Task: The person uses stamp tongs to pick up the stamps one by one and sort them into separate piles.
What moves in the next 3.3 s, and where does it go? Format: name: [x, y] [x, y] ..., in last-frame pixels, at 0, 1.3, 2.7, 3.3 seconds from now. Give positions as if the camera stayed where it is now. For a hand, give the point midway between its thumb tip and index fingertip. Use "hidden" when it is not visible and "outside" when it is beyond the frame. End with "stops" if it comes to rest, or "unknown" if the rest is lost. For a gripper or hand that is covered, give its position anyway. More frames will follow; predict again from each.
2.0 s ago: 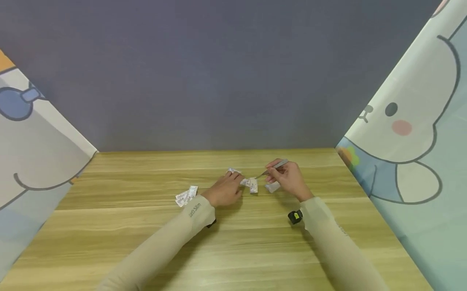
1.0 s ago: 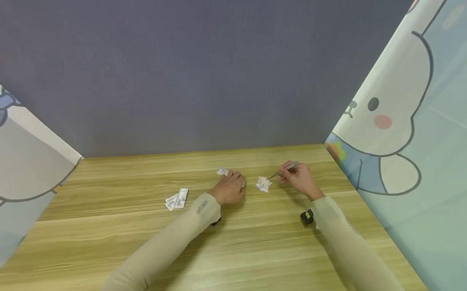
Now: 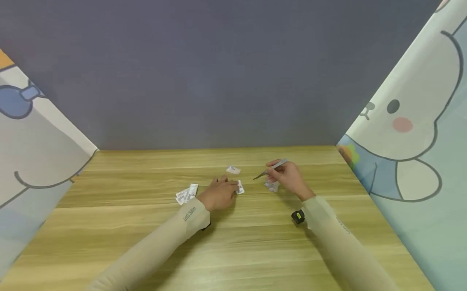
metal stamp tongs: [270, 169] [252, 170] stops
left hand: [236, 194] [233, 200] [231, 200] [224, 191]
right hand: [268, 170] [250, 171] stops

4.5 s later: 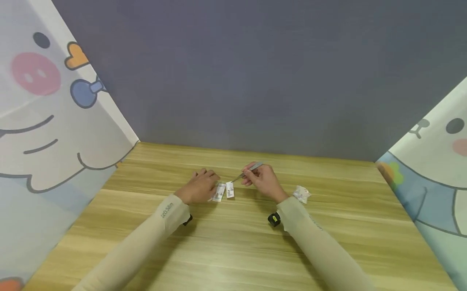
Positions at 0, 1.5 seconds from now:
metal stamp tongs: [247, 172] [268, 171]
left hand: [216, 185] [234, 183]
right hand: [242, 174] [264, 172]

